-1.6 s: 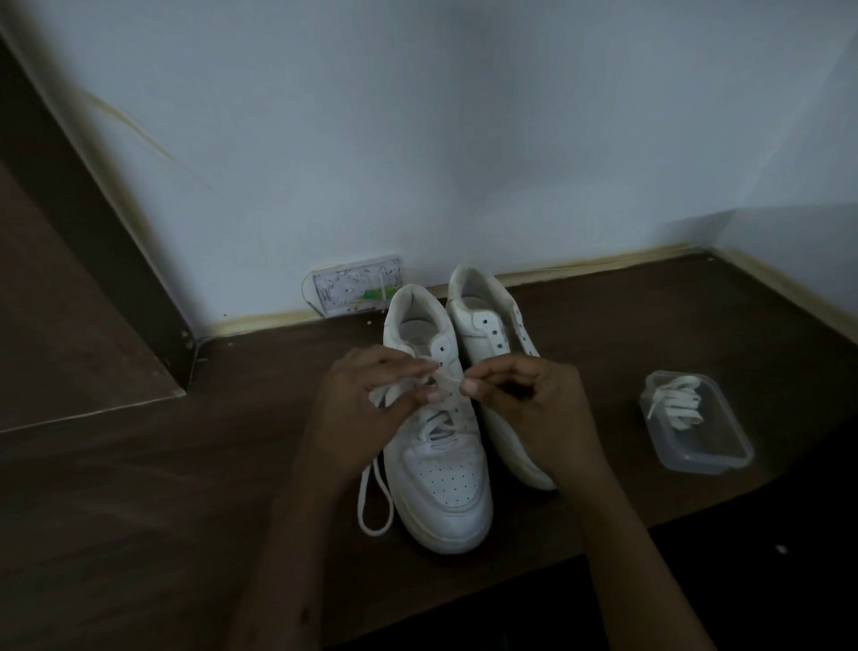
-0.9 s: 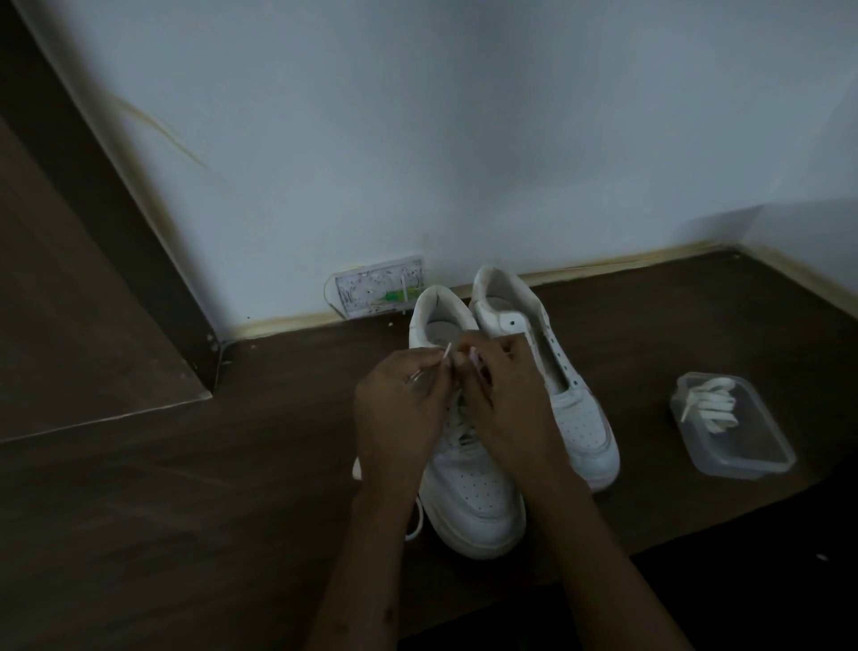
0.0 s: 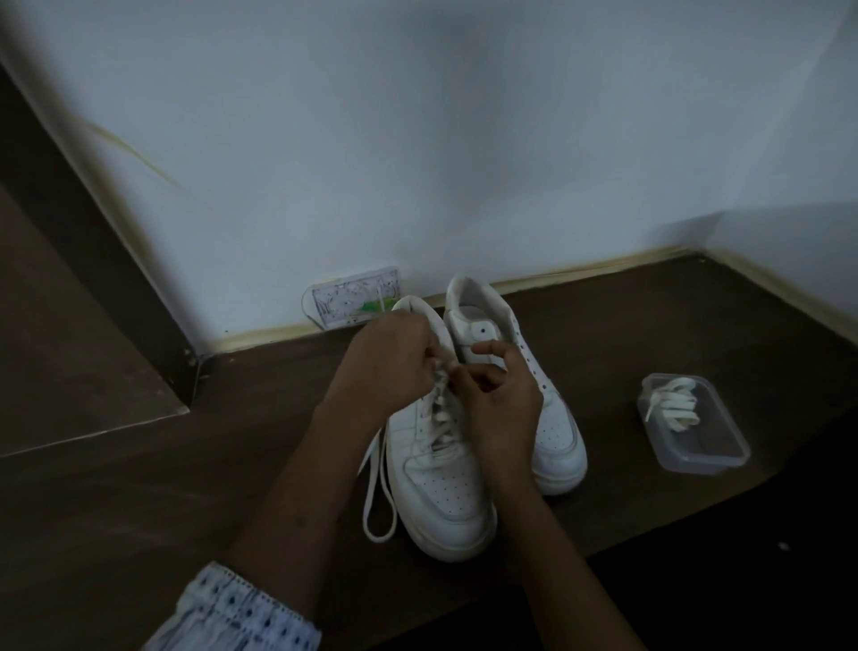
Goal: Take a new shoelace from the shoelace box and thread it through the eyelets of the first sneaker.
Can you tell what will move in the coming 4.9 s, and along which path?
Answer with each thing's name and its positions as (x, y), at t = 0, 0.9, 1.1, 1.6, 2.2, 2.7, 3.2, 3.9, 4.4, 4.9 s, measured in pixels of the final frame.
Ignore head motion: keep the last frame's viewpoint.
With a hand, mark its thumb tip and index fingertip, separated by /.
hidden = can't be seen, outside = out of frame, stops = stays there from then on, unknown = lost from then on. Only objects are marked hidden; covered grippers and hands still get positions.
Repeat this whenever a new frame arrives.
white shoelace: (438, 403) (435, 389) (432, 389) (433, 388) (434, 383) (433, 390) (434, 395) (433, 458) (418, 418) (424, 417)
left hand: (436, 356)/(446, 352) (391, 377)/(401, 360) (396, 384)/(401, 360) (393, 378)/(396, 368) (387, 377)/(394, 367) (383, 375)/(389, 365) (380, 376)/(388, 374) (441, 433)/(466, 438) (411, 401)/(414, 381) (400, 391)/(411, 389)
right hand: (451, 360)/(471, 344) (527, 354)/(521, 353) (569, 353)/(565, 335) (557, 350)/(552, 341) (574, 351)/(570, 339) (518, 360)/(507, 364) (507, 368)/(511, 382) (447, 481)/(437, 487) (426, 379)/(415, 383) (428, 394)/(411, 402)

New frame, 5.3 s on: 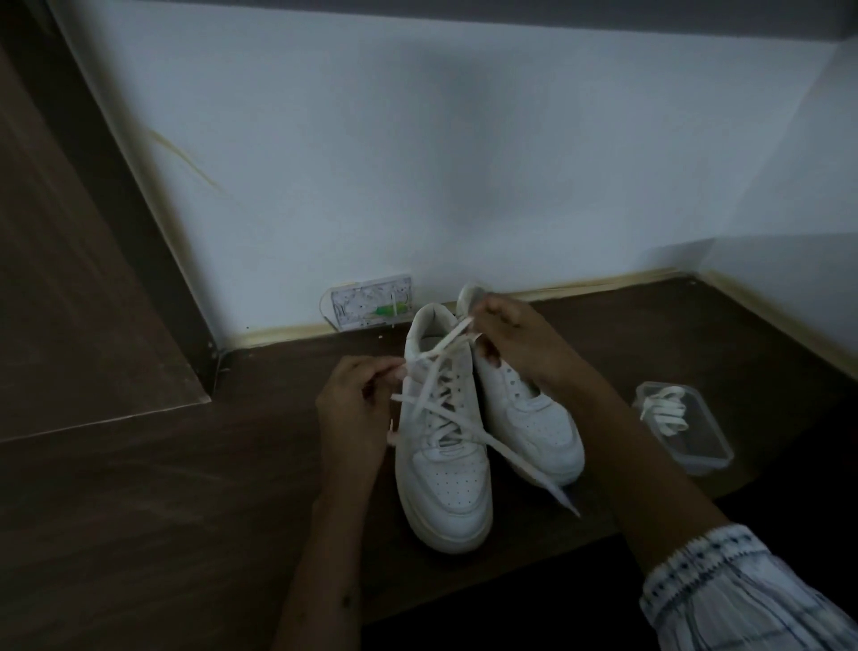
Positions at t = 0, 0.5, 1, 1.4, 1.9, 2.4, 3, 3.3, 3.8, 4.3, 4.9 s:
white shoelace: (437, 383) (444, 370) (442, 380) (443, 377) (445, 376) (449, 294) (452, 359) (453, 390) (443, 383) (449, 316) (442, 345)
left hand: (393, 370)/(404, 359) (378, 347)/(384, 336) (397, 366)/(398, 353) (407, 359)/(416, 357) (391, 361)/(399, 387) (441, 163)/(454, 201) (402, 312)/(411, 332) (453, 367)/(411, 392) (414, 365)/(411, 387) (463, 207)/(468, 237) (430, 262)/(441, 279)
right hand: (472, 319)/(466, 335) (536, 335)/(531, 328) (499, 361)/(504, 345) (471, 354)/(462, 355) (493, 359)/(494, 376) (471, 180)/(451, 202) (458, 260)/(458, 273) (456, 343)/(462, 335) (468, 344)/(465, 321) (407, 276)/(411, 257) (438, 280)/(440, 276)

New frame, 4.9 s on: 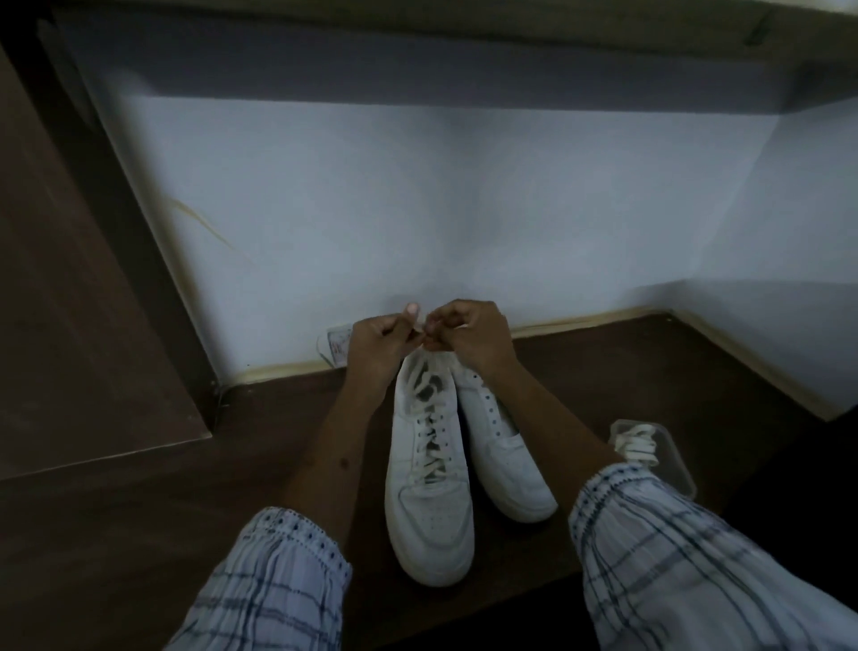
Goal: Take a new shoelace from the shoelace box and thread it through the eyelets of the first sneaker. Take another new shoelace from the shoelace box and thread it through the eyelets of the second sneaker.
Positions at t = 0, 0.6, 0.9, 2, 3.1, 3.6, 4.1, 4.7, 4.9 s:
white sneaker: (429, 472) (429, 472) (429, 472) (432, 456) (390, 442) stops
white sneaker: (501, 443) (501, 443) (501, 443) (496, 422) (541, 435) stops
white shoelace: (428, 389) (425, 411) (430, 422) (430, 428) (397, 413) stops
white shoelace: (637, 444) (637, 444) (637, 444) (637, 444) (629, 447) (586, 414) (535, 445) (566, 444) (523, 421)
left hand: (418, 312)/(428, 327) (406, 422)/(402, 394) (419, 376)/(416, 368) (477, 458)/(401, 407) (485, 454)/(484, 407) (491, 435)/(496, 414) (510, 420)/(531, 411) (518, 416)/(506, 378) (516, 416)/(511, 407)
right hand: (425, 328)/(427, 325) (433, 371)/(428, 369) (419, 392)/(419, 392) (492, 432)/(520, 399) (639, 465)/(621, 441) (592, 423)/(597, 409) (558, 461)/(546, 438) (587, 423)/(588, 394) (529, 424)/(515, 408)

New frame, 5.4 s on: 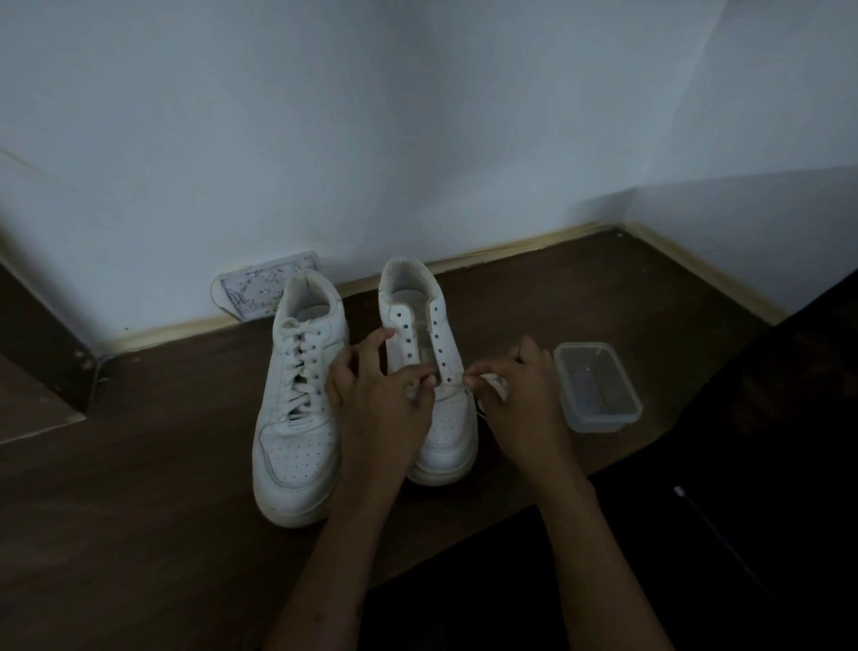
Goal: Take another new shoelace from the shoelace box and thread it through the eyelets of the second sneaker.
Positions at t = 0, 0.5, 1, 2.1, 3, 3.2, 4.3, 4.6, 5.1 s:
white sneaker: (432, 373) (426, 373) (418, 369) (418, 360) (417, 369) stops
white shoelace: (485, 385) (485, 381) (471, 381) (432, 368) (521, 391) (519, 397) (499, 392) stops
left hand: (430, 381)/(429, 372) (432, 383)/(436, 375) (434, 378)/(440, 375) (435, 367)/(429, 349) (414, 379)/(433, 369) (412, 374)/(435, 369) (391, 367)/(381, 346) (333, 352)/(347, 357) (369, 362)/(385, 371)
right hand: (467, 375)/(464, 373) (460, 373)/(457, 364) (450, 377)/(449, 360) (439, 378)/(433, 363) (448, 374)/(436, 370) (434, 376)/(425, 374) (414, 430)/(471, 373) stops

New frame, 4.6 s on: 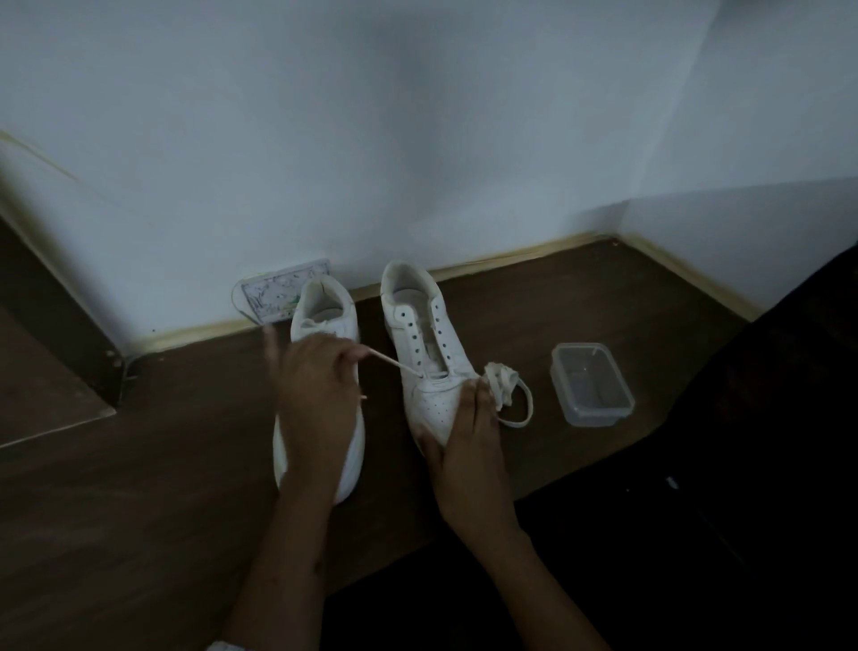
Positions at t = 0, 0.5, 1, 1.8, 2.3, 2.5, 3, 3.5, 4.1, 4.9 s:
white shoelace: (499, 384) (501, 384) (499, 385) (433, 372) (421, 374) (427, 372) (429, 376) (483, 310) outside hidden
left hand: (349, 348)/(362, 353) (382, 359)/(397, 367) (398, 366)/(414, 377) (344, 351)/(342, 350) (403, 366)/(400, 379) (398, 360)/(396, 372) (397, 363)/(398, 382) (361, 189)/(378, 250) unknown
right hand: (421, 422)/(471, 370) (420, 421)/(471, 371) (419, 421)/(471, 372) (435, 403)/(464, 373) (480, 364)/(480, 376) (513, 346)/(520, 362) (465, 372)/(476, 396) (503, 208)/(487, 250) unknown

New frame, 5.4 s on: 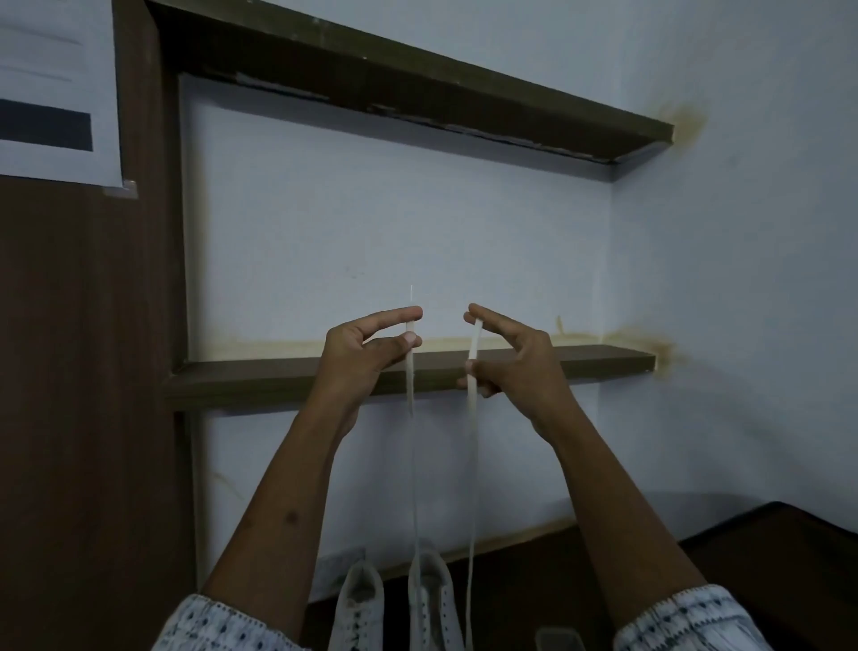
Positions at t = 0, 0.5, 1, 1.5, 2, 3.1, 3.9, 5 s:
white shoelace: (472, 450) (490, 598) outside outside outside (468, 384) (476, 386) (437, 645)
left hand: (410, 333)/(416, 310) (400, 492)/(406, 484) (425, 650)/outside (411, 648)/outside (386, 604)/(391, 602) (425, 254)/(422, 244) (438, 257)/(433, 242) (398, 591)/(404, 576)
right hand: (470, 364)/(471, 306) (478, 486)/(468, 466) (466, 644)/(452, 635) outside outside (474, 253)/(471, 251) (484, 254)/(482, 250) (467, 585)/(463, 578)

